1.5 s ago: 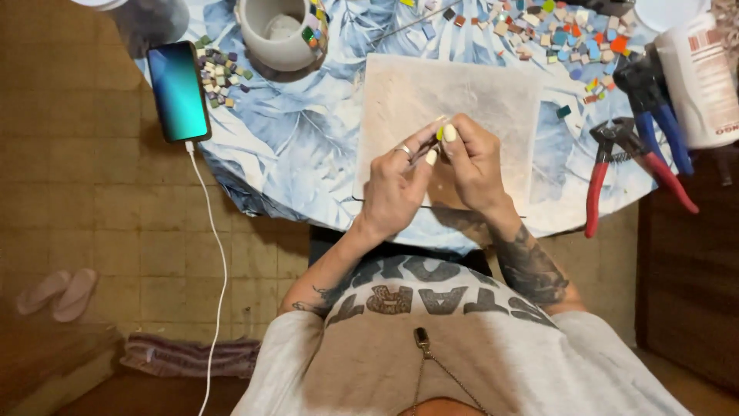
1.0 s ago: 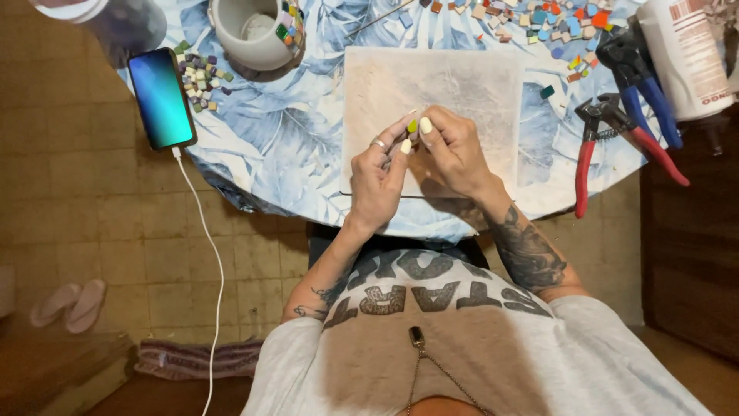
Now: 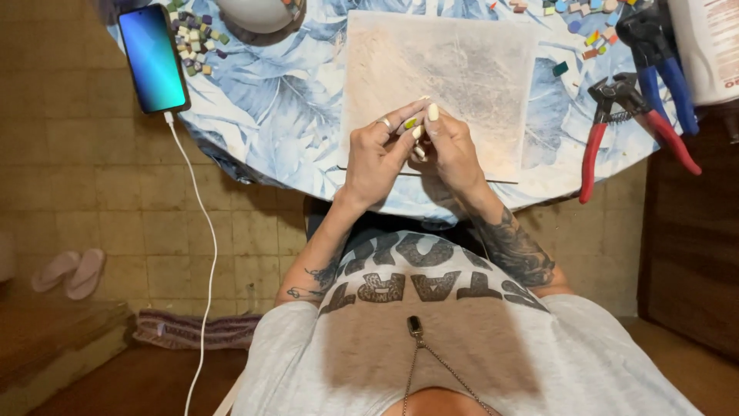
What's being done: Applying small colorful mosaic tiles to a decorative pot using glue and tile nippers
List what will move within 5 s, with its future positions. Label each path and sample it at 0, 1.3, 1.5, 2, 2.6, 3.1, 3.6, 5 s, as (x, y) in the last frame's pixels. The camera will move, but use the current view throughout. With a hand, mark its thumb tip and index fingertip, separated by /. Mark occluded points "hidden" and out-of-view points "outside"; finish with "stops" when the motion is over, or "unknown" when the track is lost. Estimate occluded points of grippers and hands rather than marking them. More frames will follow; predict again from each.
small yellow-green mosaic tile: (410, 124) (423, 122) (422, 128) (456, 140) (453, 142) hidden hidden (466, 155)
white glue bottle with brown nozzle: (711, 49) (711, 49) (711, 49) (711, 49) (711, 49) (711, 49) hidden (628, 154)
left hand: (422, 130)/(427, 104) (431, 129)/(442, 105) (430, 133)/(440, 109) (448, 147)/(457, 136) (451, 150)/(452, 131) (466, 149)/(463, 136) (463, 148)/(459, 136) (467, 159)/(457, 158)
right hand: (428, 115)/(407, 145) (451, 118)/(429, 146) (428, 119)/(426, 143) (463, 134)/(458, 126) (461, 138)/(463, 145) (616, 66)/(649, 56) unknown

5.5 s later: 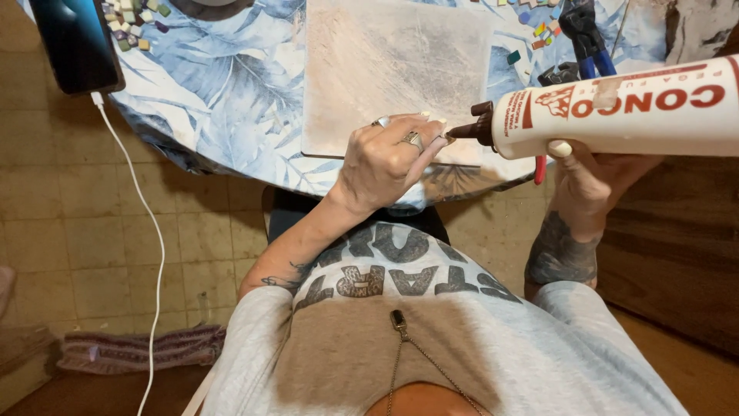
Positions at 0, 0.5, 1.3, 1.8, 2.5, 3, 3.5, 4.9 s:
small yellow-green mosaic tile: (443, 133) (445, 134) (444, 135) (443, 137) (443, 140) (460, 159) (429, 115) (504, 66)
white glue bottle with brown nozzle: (624, 112) (625, 116) (620, 122) (620, 125) (617, 123) (654, 52) (637, 26) (637, 26)
left hand: (443, 137)/(438, 131) (445, 138)/(437, 134) (446, 141)/(440, 136) (444, 144)/(433, 143) (441, 146)/(413, 167) (444, 162)/(453, 150) (423, 119)/(447, 117) (215, 2)/outside
right hand: (556, 140)/(673, 130) (569, 149)/(655, 138) (555, 136)/(676, 137) (558, 152)/(666, 166) (561, 138)/(684, 135) (661, 29)/(696, 36) (443, 127)/(449, 103) (501, 67)/(509, 53)

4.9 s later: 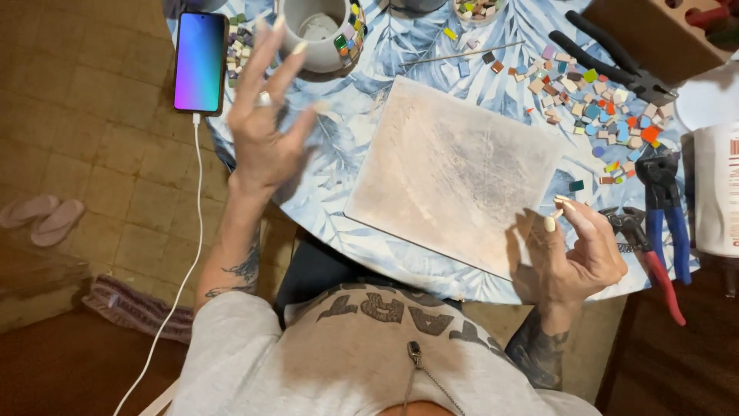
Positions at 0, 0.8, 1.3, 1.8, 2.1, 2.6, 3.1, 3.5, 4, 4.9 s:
small yellow-green mosaic tile: (558, 214) (562, 221) (567, 197) (557, 165) (552, 161) (536, 155) (535, 156) (538, 158) (544, 157) (516, 194)
gray pot decorated with mosaic tiles: (320, 31) (336, 27) (453, 97) (426, 122) (420, 117) (444, 131) (438, 129) (435, 133) (408, 117) (440, 138)
left hand: (314, 92)/(300, 52) (317, 14)/(304, 32) (395, 34)/(445, 48) (388, 55)/(413, 58) (380, 49)/(396, 86) (387, 60)/(428, 99) (381, 57)/(425, 105) (378, 62)/(416, 108) (378, 49)/(392, 86) (379, 72)/(430, 109)
right hand: (554, 214)/(565, 204) (559, 219)/(569, 214) (567, 197)/(576, 189) (558, 167)/(566, 163) (552, 162)/(561, 159) (538, 157)/(544, 153) (537, 157)/(545, 154) (539, 158)/(546, 154) (545, 157)/(551, 154) (526, 195)/(527, 190)

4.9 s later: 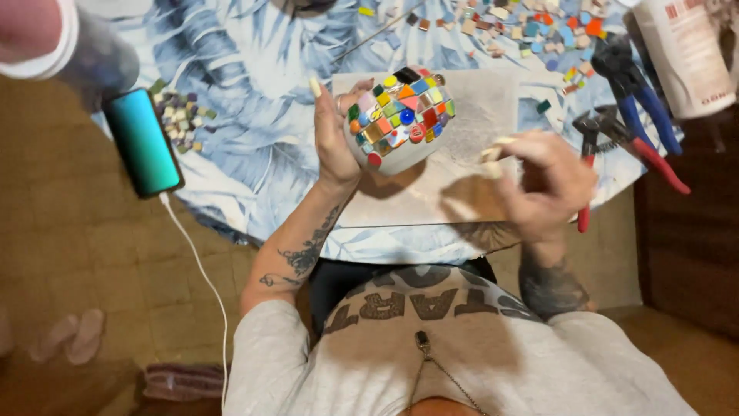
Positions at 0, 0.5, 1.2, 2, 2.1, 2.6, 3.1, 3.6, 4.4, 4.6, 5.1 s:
small yellow-green mosaic tile: (490, 155) (420, 155) (419, 152) (414, 152) (414, 152) (416, 152) stops
left hand: (314, 91)/(376, 105) (328, 93)/(389, 112) (328, 92)/(390, 116) (330, 95)/(373, 123) (331, 96)/(367, 123) (330, 95)/(386, 125) (334, 96)/(380, 121) (333, 95)/(386, 125) (332, 94)/(371, 129) (330, 93)/(360, 131) (333, 94)/(374, 127)
right hand: (499, 152)/(499, 147) (416, 158)/(428, 147) (416, 153)/(432, 142) (413, 157)/(429, 157) (414, 158)/(428, 155) (415, 156)/(430, 155) (416, 155)/(430, 152) (403, 187)/(416, 154) (406, 189)/(418, 160) (409, 188)/(418, 158) (443, 195)/(453, 153)

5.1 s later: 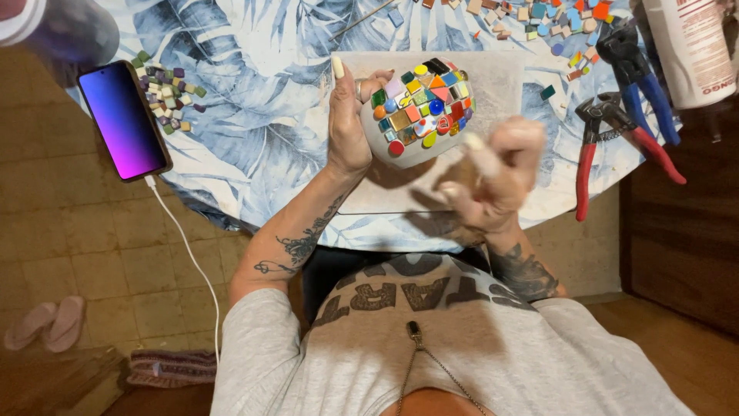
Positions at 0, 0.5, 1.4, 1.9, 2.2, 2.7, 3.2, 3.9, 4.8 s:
small yellow-green mosaic tile: (430, 140) (433, 141) (436, 141) (392, 139) (363, 133) (369, 134) (369, 109) (362, 101) (364, 103)
gray pot decorated with mosaic tiles: (416, 111) (418, 113) (420, 115) (385, 107) (360, 101) (366, 99) (363, 81) stops
left hand: (339, 73)/(381, 110) (342, 71)/(398, 115) (347, 74)/(384, 119) (303, 55)/(355, 99) (259, 46)/(322, 101) (267, 45)/(327, 97) (272, 37)/(328, 78) (272, 35)/(313, 79) (271, 38)/(319, 80)
right hand: (457, 182)/(469, 138) (450, 159)/(445, 149) (441, 191)/(440, 150) (548, 122)/(539, 106) (549, 78)/(538, 69) (535, 74)/(524, 69) (525, 76)/(516, 75) (520, 79)/(511, 77) (518, 81)/(509, 78)

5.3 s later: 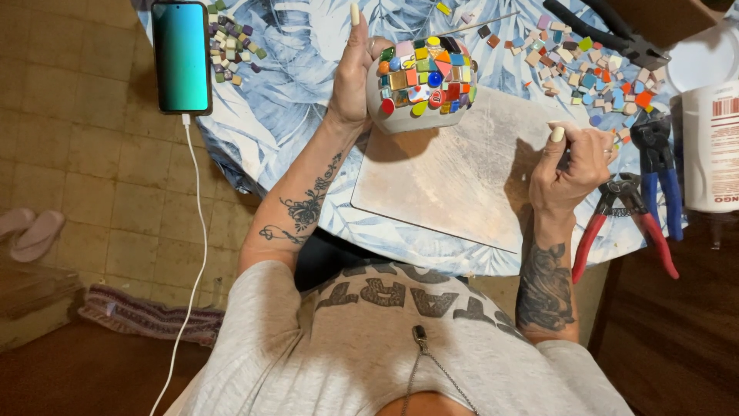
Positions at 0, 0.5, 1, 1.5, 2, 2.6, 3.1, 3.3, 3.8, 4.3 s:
left hand: (358, 23)/(397, 67) (365, 23)/(376, 81) (366, 15)/(366, 77) (378, 13)/(378, 79) (379, 15)/(374, 76) (381, 15)/(374, 75) (376, 15)/(368, 74) (376, 16)/(370, 73) (377, 16)/(375, 74) (373, 19)/(381, 78)
right hand: (560, 130)/(551, 125) (651, 118)/(634, 126) (629, 80)/(622, 82) (673, 102)/(679, 85) (695, 113)/(704, 90) (705, 126)/(708, 115) (678, 114)/(675, 109) (643, 94)/(642, 86) (624, 80)/(618, 72) (606, 48)/(609, 50)

